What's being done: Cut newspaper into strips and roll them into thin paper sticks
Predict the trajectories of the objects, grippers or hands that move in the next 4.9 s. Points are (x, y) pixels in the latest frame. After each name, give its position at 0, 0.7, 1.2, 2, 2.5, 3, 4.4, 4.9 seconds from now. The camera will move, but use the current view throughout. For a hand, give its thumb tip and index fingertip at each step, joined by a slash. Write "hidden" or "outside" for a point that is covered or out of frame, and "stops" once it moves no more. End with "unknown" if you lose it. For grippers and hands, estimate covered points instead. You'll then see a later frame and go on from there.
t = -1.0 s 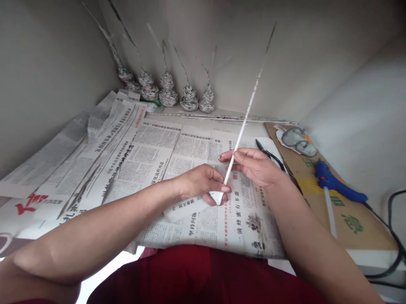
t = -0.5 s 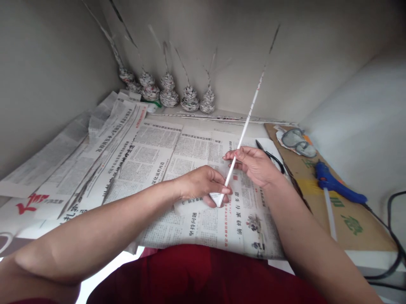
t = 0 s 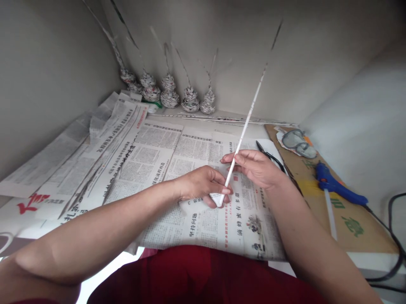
thin rolled newspaper stick: (250, 114) (252, 112) (254, 118) (251, 120) (248, 127) (247, 135) (265, 112) (269, 111)
left hand: (233, 193)/(233, 195) (233, 195)/(234, 195) (233, 194)/(233, 194) (233, 194)/(233, 196) (234, 194)/(233, 196) (234, 196)/(233, 198) (228, 196)/(232, 191) (226, 192)/(231, 185)
right hand: (234, 156)/(228, 158) (234, 154)/(229, 157) (237, 151)/(232, 156) (250, 135)/(240, 152) (287, 140)/(291, 138) unknown

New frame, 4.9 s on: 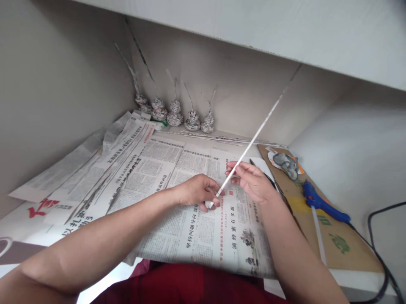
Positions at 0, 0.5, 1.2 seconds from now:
thin rolled newspaper stick: (256, 137) (283, 156) (264, 185)
left hand: (221, 204)/(226, 198) (202, 186)/(202, 181) (184, 143)/(182, 140)
right hand: (236, 167)/(230, 165) (231, 168)/(230, 168) (227, 167)/(220, 162)

